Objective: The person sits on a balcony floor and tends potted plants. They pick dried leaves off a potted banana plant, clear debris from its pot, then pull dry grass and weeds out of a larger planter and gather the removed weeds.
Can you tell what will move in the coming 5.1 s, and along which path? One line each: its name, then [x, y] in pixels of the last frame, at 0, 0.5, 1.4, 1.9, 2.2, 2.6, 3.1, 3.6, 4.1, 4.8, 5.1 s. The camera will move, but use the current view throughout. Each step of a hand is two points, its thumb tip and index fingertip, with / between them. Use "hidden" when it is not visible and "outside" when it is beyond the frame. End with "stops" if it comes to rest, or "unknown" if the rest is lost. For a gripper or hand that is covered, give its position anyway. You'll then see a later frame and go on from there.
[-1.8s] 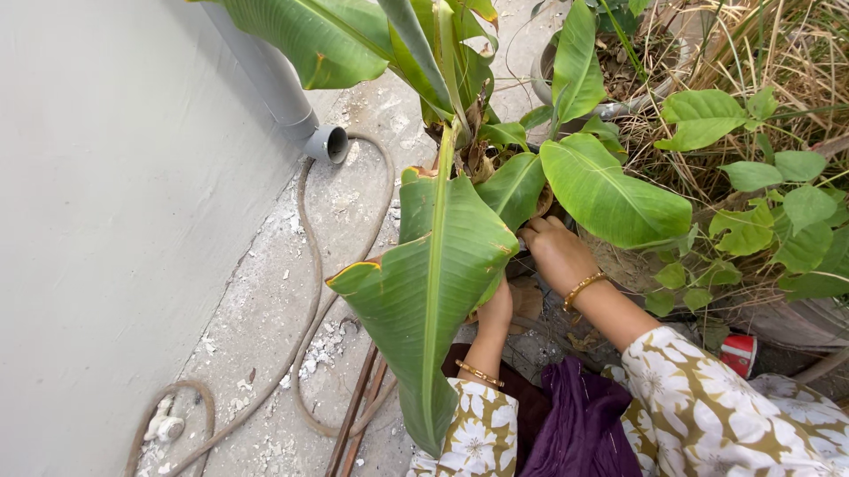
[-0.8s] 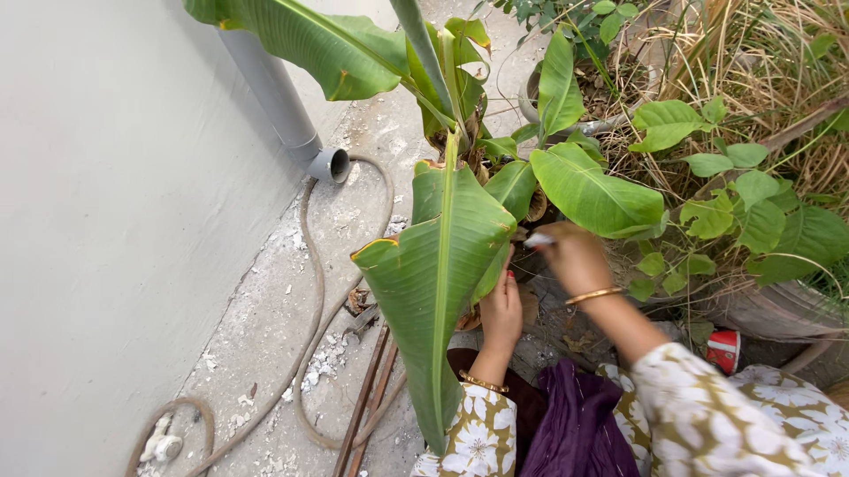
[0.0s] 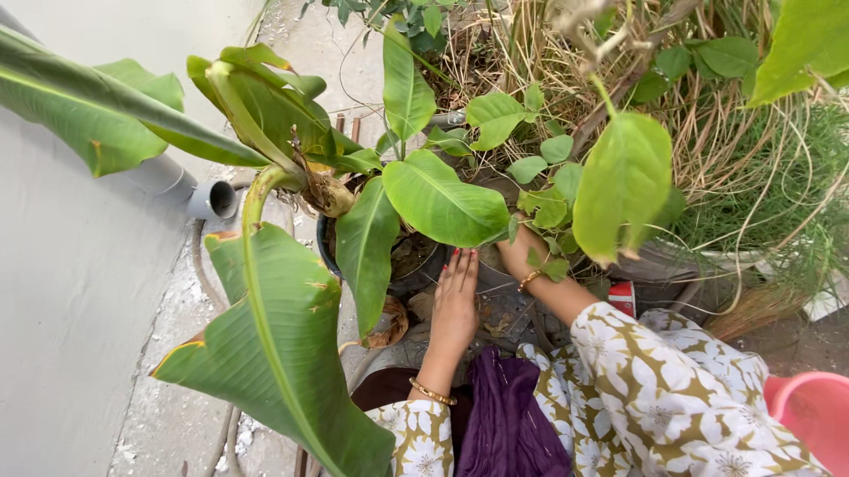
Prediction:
left hand: [473, 301]/[472, 251] [462, 299]/[474, 251] [465, 295]/[473, 246] [458, 295]/[470, 247] [460, 294]/[468, 247] [533, 298]/[532, 271] [568, 314]/[582, 258] [662, 313]/[694, 277] [602, 234]/[624, 183] [560, 216]/[557, 172] [568, 224]/[565, 176]
right hand: [492, 224]/[488, 219] [488, 221]/[480, 210] [514, 238]/[504, 228] [517, 230]/[522, 240] [538, 249]/[526, 228] [567, 286]/[581, 253] [633, 294]/[624, 257] [768, 300]/[828, 275] [742, 321]/[728, 309] [595, 226]/[592, 200] [683, 190]/[694, 189]

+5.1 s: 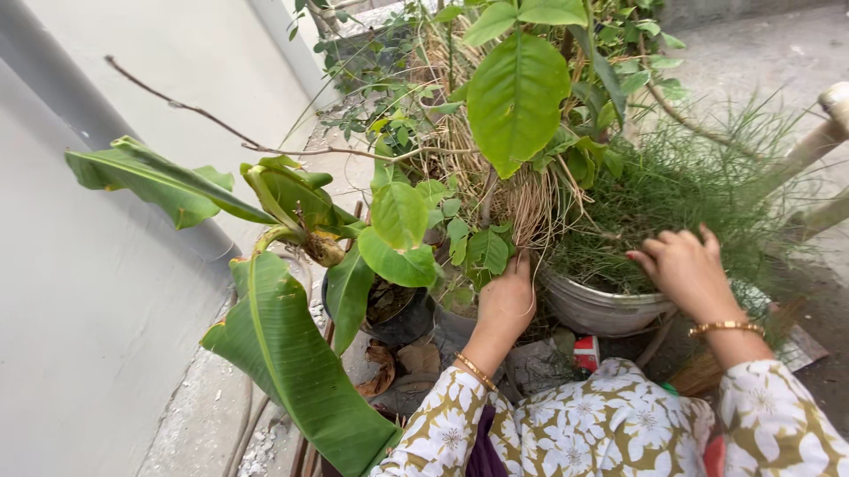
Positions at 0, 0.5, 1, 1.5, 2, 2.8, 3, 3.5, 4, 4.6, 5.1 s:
left hand: [528, 285]/[521, 245] [647, 374]/[634, 352] [595, 266]/[598, 265] [611, 258]/[606, 258] [595, 243]/[596, 244] [562, 335]/[568, 329] [586, 304]/[597, 292] [616, 253]/[597, 236] [611, 262]/[620, 264] [612, 285]/[620, 288] [514, 354]/[517, 355]
right hand: [631, 257]/[644, 257] [634, 253]/[641, 264] [633, 261]/[642, 271] [688, 251]/[693, 246] [645, 236]/[655, 225] [646, 244]/[654, 227] [672, 238]/[673, 224] [664, 242]/[661, 232] [663, 242]/[669, 222] stops

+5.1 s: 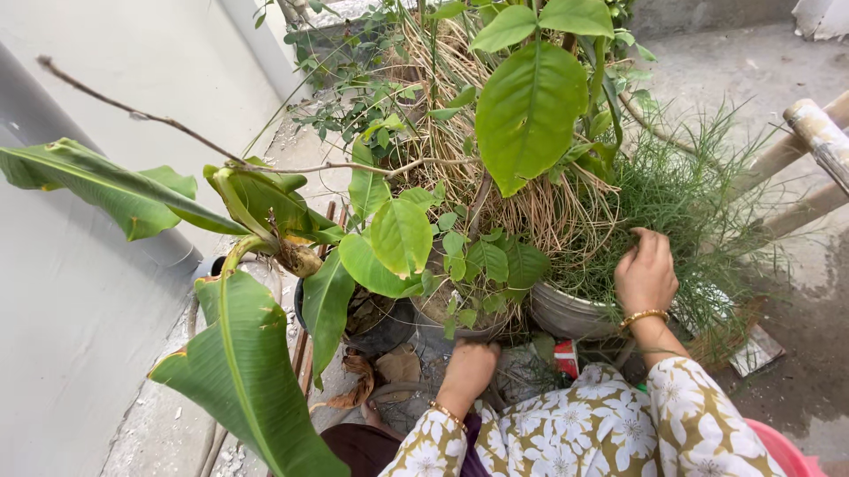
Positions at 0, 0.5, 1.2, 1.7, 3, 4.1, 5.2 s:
left hand: [491, 356]/[493, 357] [502, 362]/[498, 363] [586, 275]/[570, 259] [596, 277]/[600, 266] [598, 271]/[600, 253] [482, 349]/[483, 353] [639, 333]/[655, 287]
right hand: [635, 248]/[636, 232] [636, 252]/[636, 236] [632, 251]/[628, 242] [653, 253]/[663, 241] [805, 168]/[801, 169] [575, 308]/[570, 297] [734, 337]/[759, 331]

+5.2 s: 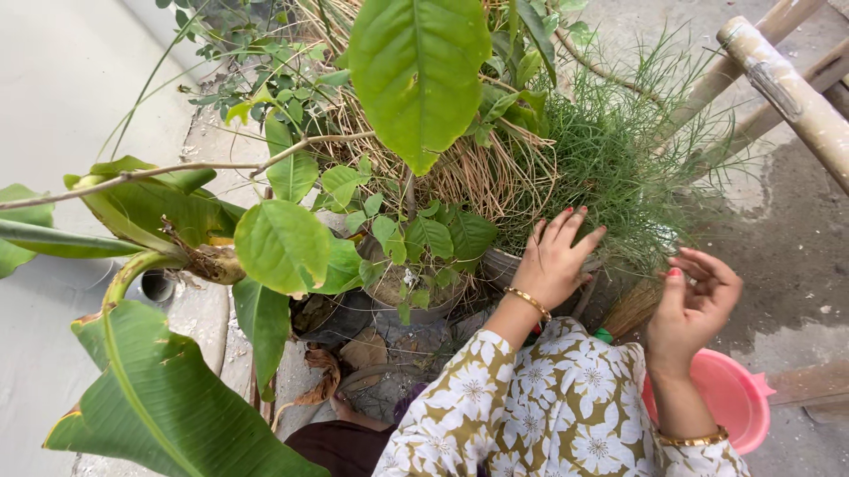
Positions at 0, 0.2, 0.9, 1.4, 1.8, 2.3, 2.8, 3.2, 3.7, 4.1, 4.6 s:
left hand: [588, 277]/[599, 230] [588, 241]/[589, 235] [539, 226]/[526, 195] [553, 252]/[531, 208] [492, 290]/[512, 280] [510, 269]/[524, 251] [534, 233]/[530, 210] [530, 234]/[530, 212] [534, 236]/[528, 234] [556, 250]/[543, 243] [536, 246]/[524, 262]
right hand: [674, 268]/[696, 260] [659, 282]/[667, 278] [572, 236]/[577, 220] [570, 233]/[570, 204] [572, 225]/[565, 204] [537, 210]/[545, 197] [582, 194]/[588, 195] [586, 210]/[586, 211] [541, 280]/[539, 275] [562, 245]/[555, 232] [562, 242]/[565, 235]

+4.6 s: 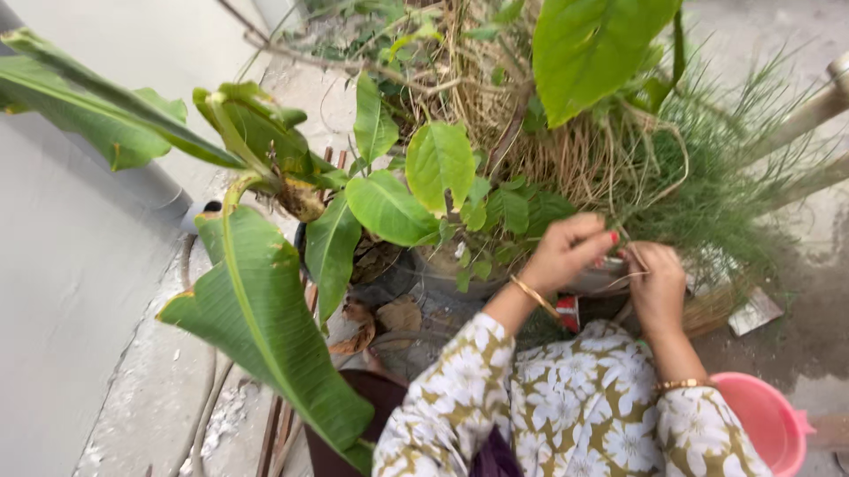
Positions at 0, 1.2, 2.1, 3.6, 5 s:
bunch of green grass weeds: [616, 233] [605, 246] [618, 247] [563, 264] [569, 306]
left hand: [605, 249]/[588, 263] [571, 277]/[574, 264] [589, 263]/[593, 248] [555, 283]/[559, 275] [560, 305]/[558, 304]
right hand: [626, 252]/[630, 246] [647, 232]/[643, 233] [679, 237]/[672, 234] [566, 250]/[571, 237] [585, 301]/[584, 281]

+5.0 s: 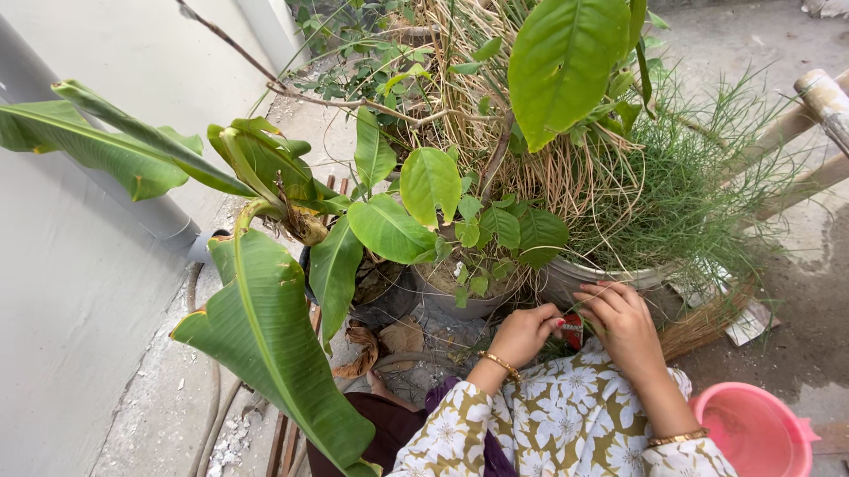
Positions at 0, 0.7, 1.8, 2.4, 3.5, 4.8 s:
bunch of green grass weeds: [568, 321] [576, 309] [537, 335] [555, 337] [512, 342] [549, 350]
left hand: [560, 321]/[557, 320] [569, 313]/[570, 310] [515, 318]/[516, 318] [540, 327]/[553, 300] [468, 327]/[467, 330] [578, 261]/[569, 242]
right hand: [583, 315]/[580, 295] [594, 301]/[591, 294] [559, 323]/[561, 307] [611, 311]/[618, 299] [568, 319]/[565, 310] [578, 281]/[600, 246]

